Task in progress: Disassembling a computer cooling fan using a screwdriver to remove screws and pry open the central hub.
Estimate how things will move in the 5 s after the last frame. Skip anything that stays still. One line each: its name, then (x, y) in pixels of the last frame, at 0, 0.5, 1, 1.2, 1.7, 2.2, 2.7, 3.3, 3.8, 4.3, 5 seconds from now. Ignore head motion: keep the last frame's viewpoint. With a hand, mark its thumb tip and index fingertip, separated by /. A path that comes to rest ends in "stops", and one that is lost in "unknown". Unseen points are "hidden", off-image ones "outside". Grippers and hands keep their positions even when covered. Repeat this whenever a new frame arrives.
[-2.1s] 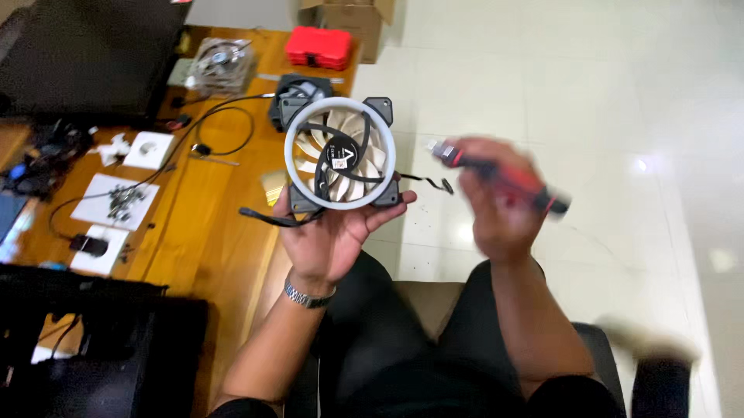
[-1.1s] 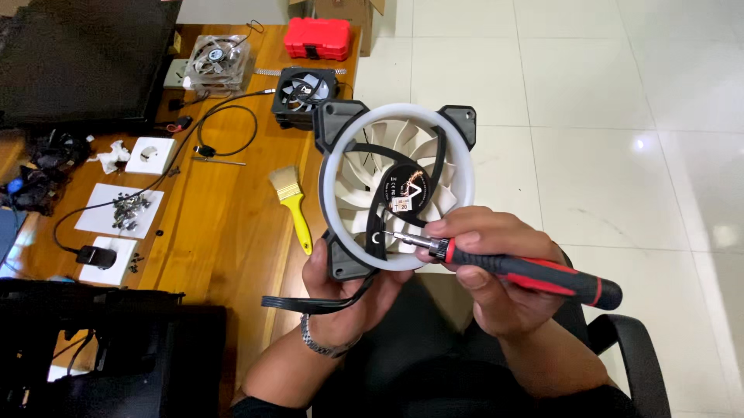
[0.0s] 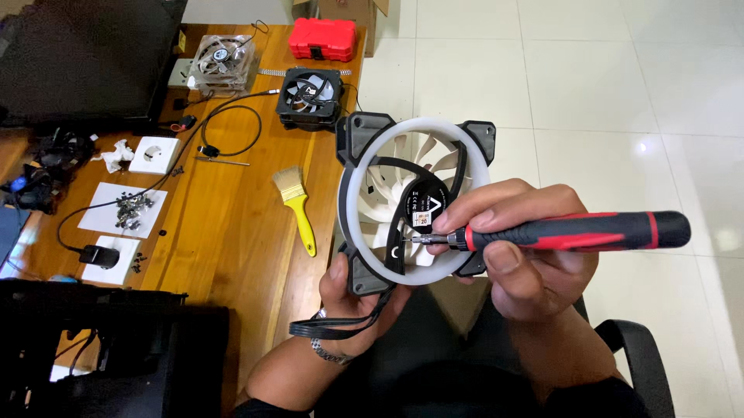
computer fan with white ring and blades: (416, 202) (421, 202) (417, 203) (416, 201) (419, 200) (413, 190) (417, 173) (424, 142) (409, 152) (418, 198) (418, 238)
red and black screwdriver: (553, 233) (551, 270) (559, 240) (546, 245) (551, 234) (583, 242) (535, 164) (528, 151) (516, 166) (571, 217) (540, 249)
left hand: (340, 257)/(393, 216) (346, 252)/(410, 216) (344, 257)/(400, 213) (349, 258)/(400, 215) (347, 251)/(401, 210) (334, 236)/(392, 205) (327, 193)/(423, 169) (463, 238)/(335, 150) (447, 228)/(307, 162) (430, 283)/(321, 154) (429, 325)/(333, 234)
right hand: (497, 244)/(491, 223) (494, 266)/(483, 254) (514, 243)/(508, 227) (494, 248)/(489, 229) (505, 235)/(501, 220) (543, 251)/(529, 222) (495, 160)/(493, 205) (480, 154)/(484, 188) (484, 163)/(476, 193) (489, 210)/(503, 187) (446, 267)/(461, 235)

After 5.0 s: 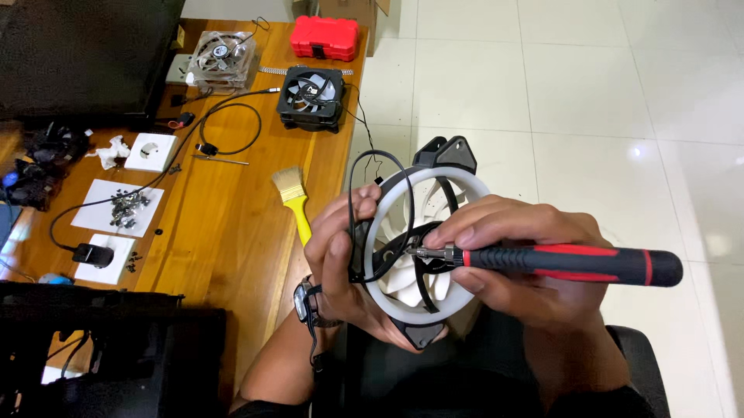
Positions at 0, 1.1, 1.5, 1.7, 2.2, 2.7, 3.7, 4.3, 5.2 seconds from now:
computer fan with white ring and blades: (423, 245) (427, 241) (381, 210) (257, 169) (148, 170) (97, 177) (217, 188) (336, 233) (323, 218)
red and black screwdriver: (549, 260) (518, 340) (629, 209) (535, 96) (331, 167) (343, 146) (380, 80) (453, 206) (444, 265)
left hand: (433, 333)/(337, 242) (387, 278)/(335, 229) (398, 307)/(275, 200) (316, 266)/(117, 180) (247, 258)/outside (172, 254)/outside (173, 285)/(111, 125) (327, 335)/(252, 168) (358, 306)/(231, 209)
right hand: (452, 275)/(467, 243) (433, 297)/(446, 280) (563, 201)/(580, 181) (480, 121)/(484, 109) (324, 178)/(339, 176) (298, 169)/(297, 158) (357, 100)/(360, 85) (385, 225)/(398, 195) (380, 282)/(391, 245)

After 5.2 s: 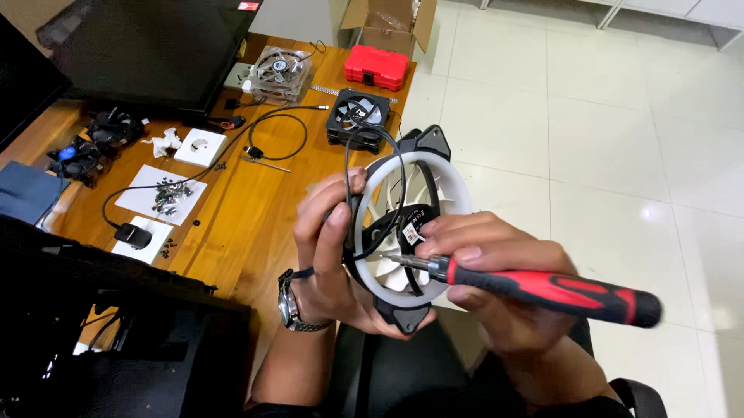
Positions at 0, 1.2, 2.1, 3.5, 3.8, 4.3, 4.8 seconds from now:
computer fan with white ring and blades: (410, 230) (424, 226) (422, 226) (412, 210) (418, 212) (419, 214) (408, 197)
red and black screwdriver: (523, 286) (535, 279) (530, 275) (557, 205) (524, 258) (524, 255) (570, 197)
left hand: (423, 314)/(341, 210) (439, 316)/(376, 214) (436, 311)/(344, 222) (428, 296)/(335, 197) (436, 303)/(340, 210) (438, 295)/(349, 210) (428, 285)/(335, 182)
right hand: (460, 293)/(473, 261) (453, 275)/(470, 248) (466, 267)/(479, 244) (515, 206)/(515, 188) (466, 255)/(478, 233) (463, 250)/(473, 228) (508, 197)/(512, 181)

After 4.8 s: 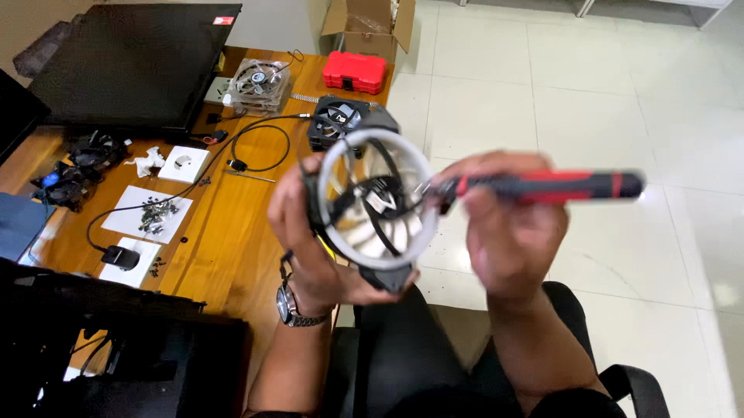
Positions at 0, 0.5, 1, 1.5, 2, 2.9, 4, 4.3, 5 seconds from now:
computer fan with white ring and blades: (377, 197) (389, 204) (398, 195) (398, 206) (404, 219) (405, 223) (409, 225) stops
red and black screwdriver: (529, 187) (447, 108) (441, 123) (567, 211) (509, 248) (512, 253) (521, 247) (521, 246) (525, 256)
left hand: (404, 283)/(301, 188) (407, 288)/(296, 176) (429, 274)/(319, 183) (417, 294)/(311, 194) (429, 305)/(327, 227) (430, 311)/(329, 230) (435, 302)/(342, 233) (430, 303)/(334, 234) (432, 310)/(332, 233)
right hand: (470, 191)/(474, 175) (465, 121)/(456, 120) (454, 137)/(452, 134) (500, 213)/(519, 192) (446, 251)/(460, 228) (451, 258)/(461, 232) (455, 245)/(472, 225) (458, 247)/(473, 225) (463, 254)/(474, 230)

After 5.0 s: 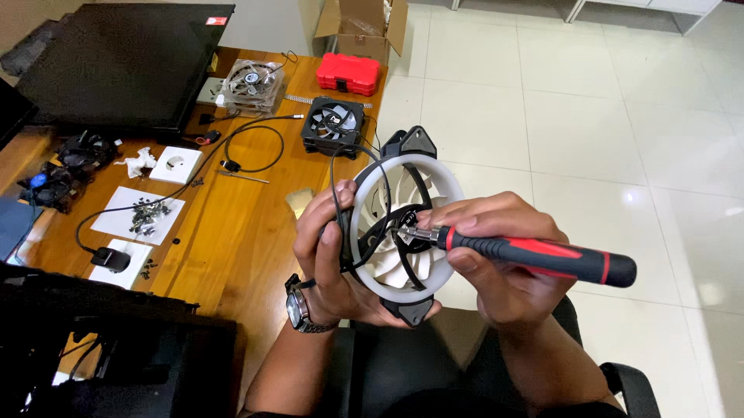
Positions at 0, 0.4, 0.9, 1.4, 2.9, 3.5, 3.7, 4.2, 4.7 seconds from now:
computer fan with white ring and blades: (406, 226) (399, 216) (403, 222) (407, 221) (413, 232) (413, 230) (414, 232) (415, 233) (422, 237)
red and black screwdriver: (517, 252) (517, 256) (492, 248) (503, 207) (493, 218) (517, 213) (493, 222) (517, 232) (501, 190)
left hand: (427, 307)/(330, 230) (438, 299)/(330, 196) (449, 293)/(345, 191) (450, 293)/(358, 184) (442, 308)/(364, 164) (438, 304)/(359, 162) (437, 306)/(360, 161) (437, 304)/(363, 161) (435, 314)/(374, 164)
right hand: (458, 250)/(468, 227) (460, 246)/(472, 226) (438, 234)/(454, 217) (441, 209)/(458, 190) (436, 219)/(447, 208) (460, 211)/(473, 195) (435, 223)/(445, 206) (451, 233)/(463, 212) (445, 207)/(450, 186)

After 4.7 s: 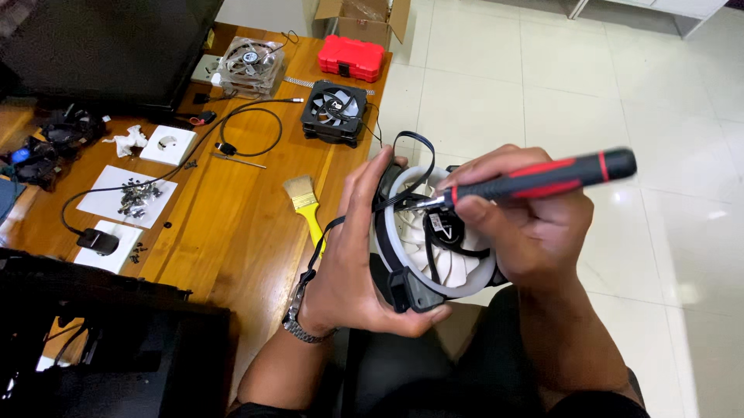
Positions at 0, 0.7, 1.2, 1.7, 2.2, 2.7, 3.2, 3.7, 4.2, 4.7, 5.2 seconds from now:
red and black screwdriver: (523, 185) (545, 307) (540, 321) (546, 319) (556, 292) (518, 299) (500, 311) (506, 313) (532, 301) (503, 324) (554, 304)
left hand: (446, 311)/(388, 151) (446, 323)/(375, 212) (456, 319)/(373, 222) (448, 320)/(373, 232) (449, 321)/(378, 233) (449, 320)/(364, 230) (445, 323)/(365, 232) (446, 324)/(363, 231) (443, 333)/(357, 201) (431, 312)/(350, 149) (451, 327)/(365, 192)
right hand: (463, 200)/(467, 178) (495, 292)/(503, 267) (489, 305)/(491, 279) (495, 303)/(503, 280) (505, 287)/(517, 260) (493, 308)/(504, 282) (475, 308)/(478, 302) (485, 315)/(484, 307) (493, 292)/(524, 281) (453, 305)/(474, 285) (506, 283)/(529, 265)

